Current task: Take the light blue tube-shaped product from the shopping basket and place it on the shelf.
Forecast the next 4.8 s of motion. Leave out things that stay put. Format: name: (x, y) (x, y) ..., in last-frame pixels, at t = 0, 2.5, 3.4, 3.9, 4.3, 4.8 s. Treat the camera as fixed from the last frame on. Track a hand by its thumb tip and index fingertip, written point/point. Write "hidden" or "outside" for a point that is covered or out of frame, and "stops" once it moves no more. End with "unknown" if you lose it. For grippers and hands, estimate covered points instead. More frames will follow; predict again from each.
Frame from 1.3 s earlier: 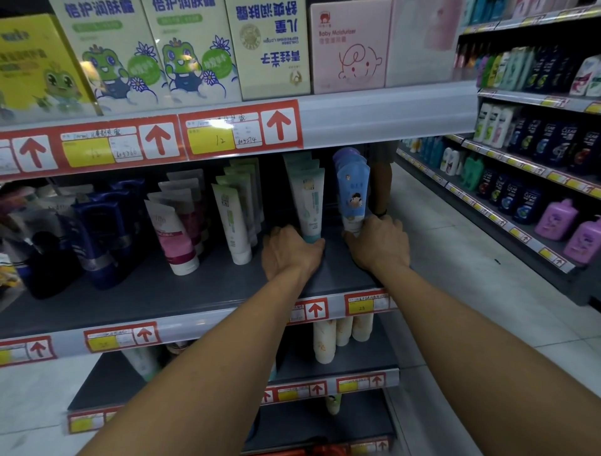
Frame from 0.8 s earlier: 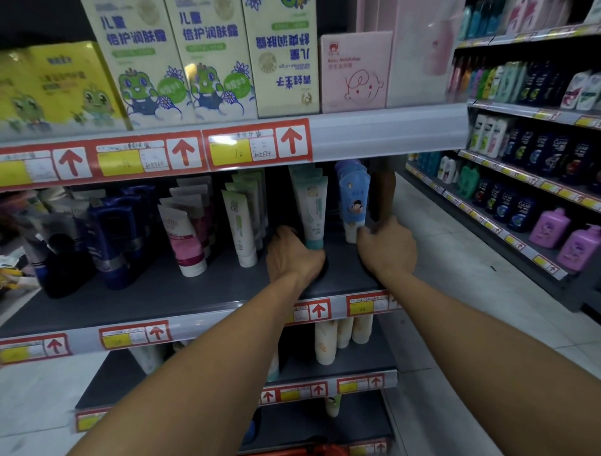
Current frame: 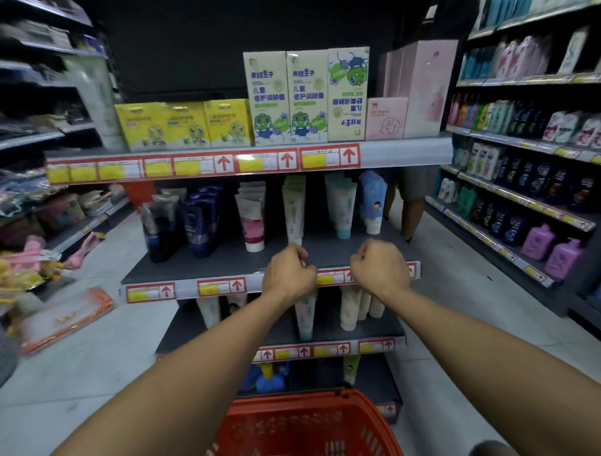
light blue cartoon tube: hidden outside (325, 424) (351, 386) (381, 362) (401, 296)
pale green tube with teal cap: hidden outside (244, 432) (267, 392) (294, 366) (332, 306)
left hand: (307, 267)/(306, 257) outside outside/(233, 439) (280, 418)/(255, 392) (306, 387)/(280, 364) (339, 330)/(319, 308)
right hand: (358, 256)/(364, 262) outside (319, 448)/(343, 435) (343, 403)/(370, 389) (365, 374)/(396, 364) (382, 315)/(412, 304)

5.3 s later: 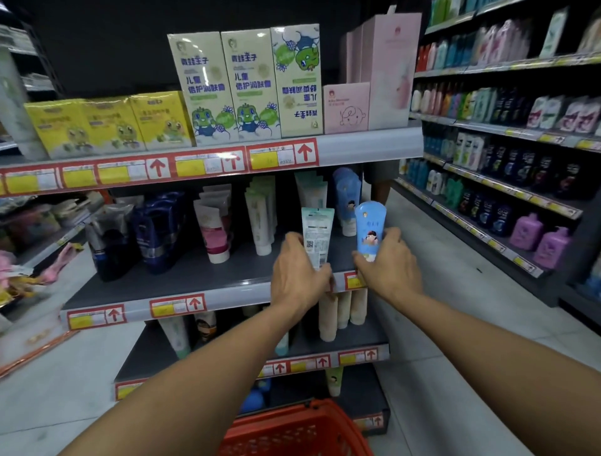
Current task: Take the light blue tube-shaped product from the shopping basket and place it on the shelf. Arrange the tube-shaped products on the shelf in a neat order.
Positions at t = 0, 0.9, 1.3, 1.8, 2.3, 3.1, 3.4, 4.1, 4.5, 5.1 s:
light blue cartoon tube: (370, 229) (361, 220) (355, 211) (352, 210) (353, 210) stops
pale green tube with teal cap: (316, 238) (322, 224) stops
left hand: (326, 263)/(305, 245) (333, 248)/(312, 244) (330, 243)/(310, 238) (329, 241)/(311, 237) (329, 240)/(310, 237) (293, 264)/(293, 253) (242, 272)/(241, 258) (86, 304)/(88, 285) (83, 285)/(78, 272) (112, 267)/(93, 269)
right hand: (354, 253)/(382, 239) (352, 248)/(369, 246) (343, 239)/(361, 237) (344, 236)/(364, 234) (345, 235)/(365, 232) (355, 251)/(360, 252) (317, 259)/(321, 255) (167, 283)/(175, 271) (153, 274)/(166, 259) (132, 273)/(175, 256)

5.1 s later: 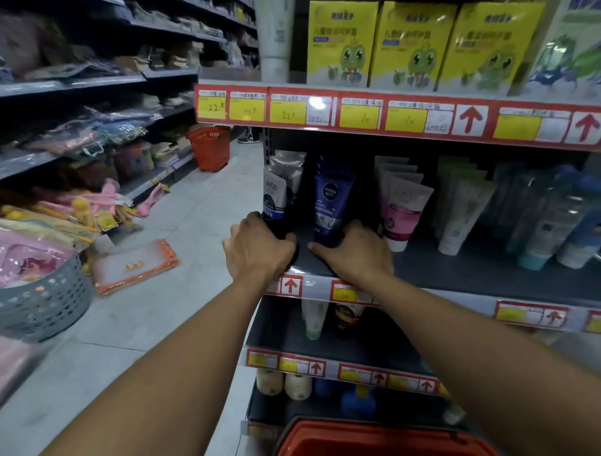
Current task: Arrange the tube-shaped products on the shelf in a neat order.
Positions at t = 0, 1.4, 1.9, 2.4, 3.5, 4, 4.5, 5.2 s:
left hand: (289, 231)/(263, 227) (288, 229)/(256, 226) (309, 248)/(307, 244) (401, 249)/(394, 239) (415, 241)/(378, 235) (413, 240)/(378, 238) (414, 242)/(378, 237) (406, 236)/(378, 228)
right hand: (309, 242)/(346, 232) (327, 236)/(351, 235) (372, 245)/(381, 251) (465, 253)/(477, 257) (449, 245)/(470, 247) (455, 248)/(472, 251) (455, 248)/(475, 250) (477, 245)/(481, 251)

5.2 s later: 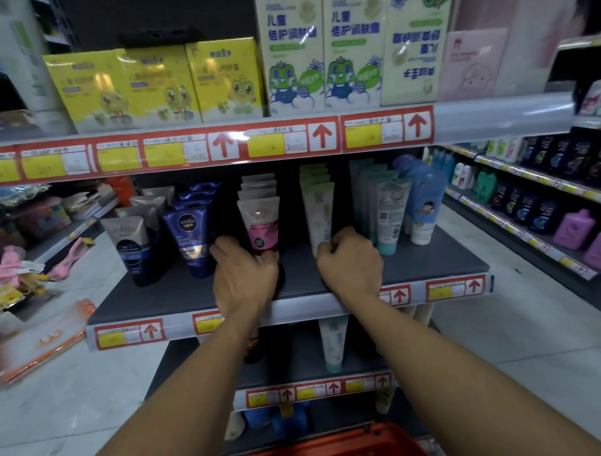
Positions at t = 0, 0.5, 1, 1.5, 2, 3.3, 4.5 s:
left hand: (266, 249)/(239, 248) (302, 259)/(297, 255) (402, 240)/(380, 223) (407, 244)/(376, 231) (410, 243)/(375, 238) (405, 241)/(374, 240) (409, 237)/(367, 224)
right hand: (328, 244)/(336, 248) (364, 237)/(368, 241) (440, 233)/(455, 230) (415, 234)/(440, 227) (420, 237)/(437, 230) (421, 237)/(443, 232) (427, 227)/(447, 229)

